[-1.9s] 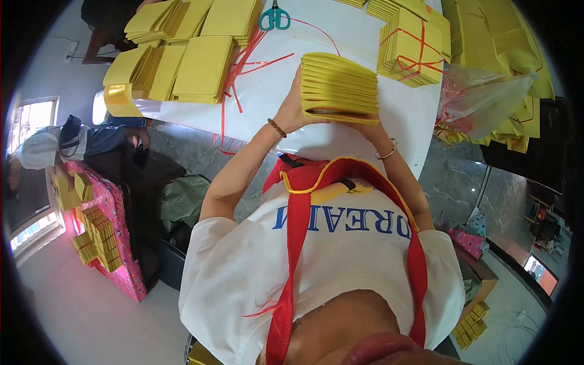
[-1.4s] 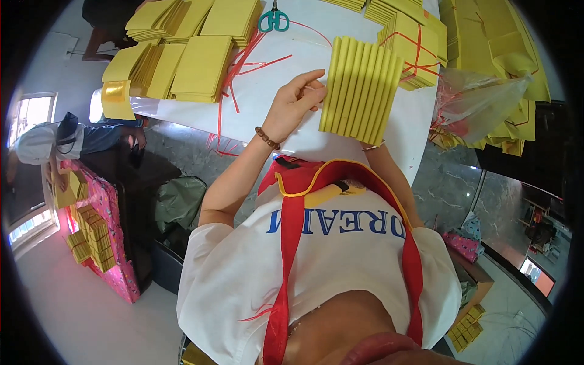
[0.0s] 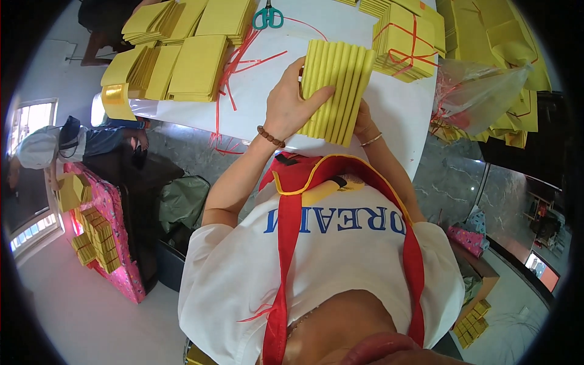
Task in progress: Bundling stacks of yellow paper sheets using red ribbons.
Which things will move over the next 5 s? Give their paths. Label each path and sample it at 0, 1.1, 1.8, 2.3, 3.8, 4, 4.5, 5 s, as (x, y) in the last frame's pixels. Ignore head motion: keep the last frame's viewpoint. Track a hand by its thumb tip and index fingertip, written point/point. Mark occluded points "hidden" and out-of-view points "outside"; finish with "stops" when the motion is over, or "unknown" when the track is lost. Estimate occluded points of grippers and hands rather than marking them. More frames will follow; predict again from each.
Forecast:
left hand: (325, 90)/(305, 60) (318, 99)/(285, 85) (312, 86)/(307, 91) (314, 101)/(303, 89) (308, 101)/(297, 93) (310, 101)/(299, 93) (167, 102)/(160, 97) (108, 94)/(112, 94)
right hand: (353, 95)/(329, 90) (338, 97)/(330, 89) (344, 92)/(334, 88) (342, 100)/(334, 92) (351, 116)/(363, 93) (351, 117)/(361, 95) (355, 114)/(363, 93) (360, 116)/(368, 95)

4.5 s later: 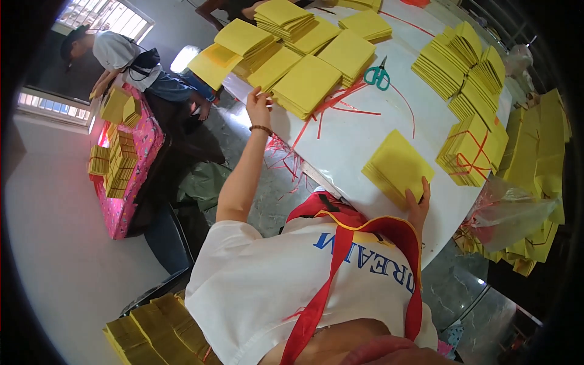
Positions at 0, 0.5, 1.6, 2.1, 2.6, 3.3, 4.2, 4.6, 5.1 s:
stack of folded yellow paper: (398, 170) (401, 171) (402, 172) (403, 171) (401, 170) (382, 182) (392, 187) stops
stack of folded yellow paper: (243, 43) (249, 40) (249, 45) (252, 26) (367, 101) (398, 103) (396, 134) (385, 122) (384, 122)
left hand: (263, 95)/(260, 88) (217, 53)/(218, 55) (247, 45)/(243, 51) (242, 38)/(243, 30) (353, 110)/(362, 67) (387, 114)/(400, 78) (392, 145)/(414, 110) (368, 98)/(359, 77) (378, 139)/(370, 97)
right hand: (409, 192)/(422, 178) (412, 196)/(425, 181) (412, 198)/(424, 184) (418, 192)/(430, 178) (399, 161)/(408, 141) (384, 186)/(396, 161) (408, 143)/(415, 105) (404, 137)/(410, 103) (399, 134)/(399, 102)

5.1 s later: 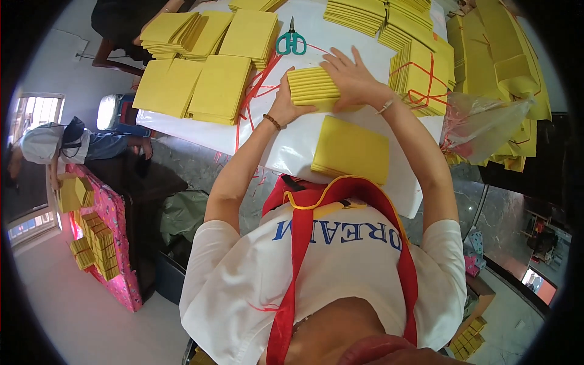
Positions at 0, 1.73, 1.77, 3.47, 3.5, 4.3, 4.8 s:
stack of folded yellow paper: (315, 89) (329, 77) (330, 78) (335, 57) (335, 58) (332, 84) (332, 82)
left hand: (316, 109)/(290, 69) (317, 102)/(309, 58) (320, 102)/(312, 59) (320, 71)/(297, 47) (321, 73)/(296, 49) (312, 105)/(296, 61) (310, 103)/(304, 70)
right hand: (336, 95)/(322, 63) (336, 106)/(339, 70) (336, 108)/(340, 70) (362, 64)/(350, 55) (361, 67)/(349, 58) (346, 101)/(355, 70) (345, 99)/(356, 69)

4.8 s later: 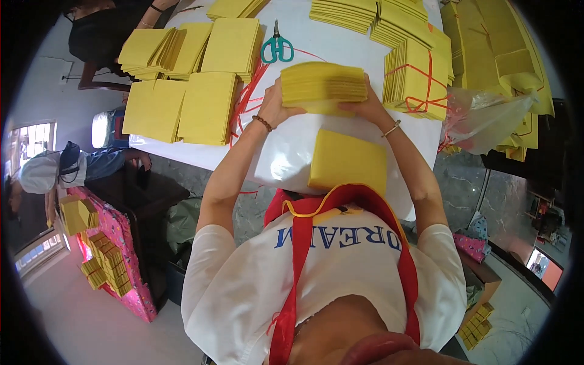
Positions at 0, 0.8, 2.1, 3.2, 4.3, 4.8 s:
stack of folded yellow paper: (324, 88) (321, 50) (323, 75) (305, 70) (308, 81) (310, 84)
left hand: (302, 112)/(292, 77) (323, 77)/(280, 44) (315, 59)/(305, 23) (295, 66)/(298, 63) (309, 81)/(302, 57) (318, 146)/(314, 116)
right hand: (339, 106)/(348, 72) (351, 74)/(340, 56) (348, 50)/(344, 20) (363, 131)/(355, 128) (362, 150)/(357, 135) (375, 133)/(364, 130)

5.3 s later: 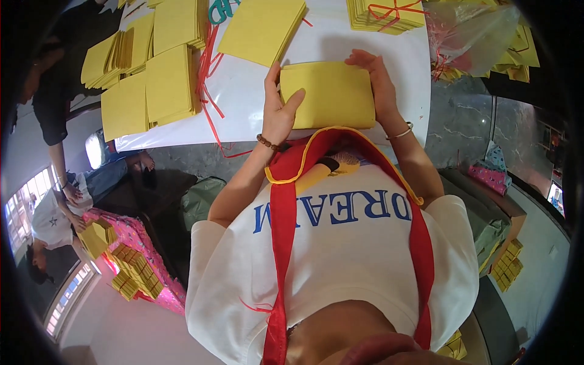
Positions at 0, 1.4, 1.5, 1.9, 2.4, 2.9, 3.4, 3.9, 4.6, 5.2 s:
stack of folded yellow paper: (327, 95) (314, 113) (315, 109) (325, 112) (325, 86) (326, 99) (336, 100) (353, 94) (345, 95) (344, 78)
left hand: (303, 93)/(277, 64) (331, 86)/(324, 51) (337, 86)/(330, 51) (347, 98)/(333, 77) (312, 73)/(305, 46) (298, 105)/(275, 91) (313, 107)/(296, 89) (315, 121)/(303, 64) (314, 109)/(309, 73) (284, 79)/(290, 64)
right hand: (379, 57)/(354, 50) (356, 70)/(351, 68) (355, 70)/(350, 68) (363, 74)/(357, 73) (351, 94)/(355, 67) (358, 107)/(363, 89) (363, 109)/(367, 89) (363, 121)/(399, 69) (359, 115)/(387, 70) (370, 84)/(356, 80)

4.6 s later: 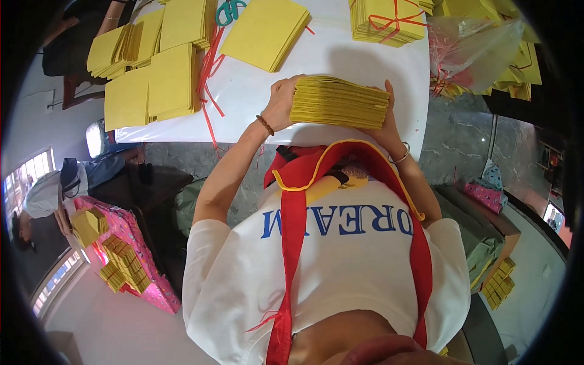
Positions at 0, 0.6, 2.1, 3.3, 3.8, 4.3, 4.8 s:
stack of folded yellow paper: (339, 102) (340, 85) (331, 93) (330, 118) (331, 116) (333, 115) (337, 119)
stack of folded yellow paper: (265, 31) (265, 31) (268, 25) (331, 73) (333, 79) stops
left hand: (310, 116)/(308, 80) (282, 83)/(290, 70) (259, 35)/(257, 33) (293, 53)/(307, 59) (307, 61)/(314, 68) (306, 66)/(314, 71) (315, 69)/(318, 73)
right hand: (354, 124)/(385, 82) (367, 94)/(354, 90) (357, 98)/(359, 85) (362, 94)/(360, 84) (367, 93)/(358, 86) (378, 85)/(361, 88) (367, 76)/(374, 48)

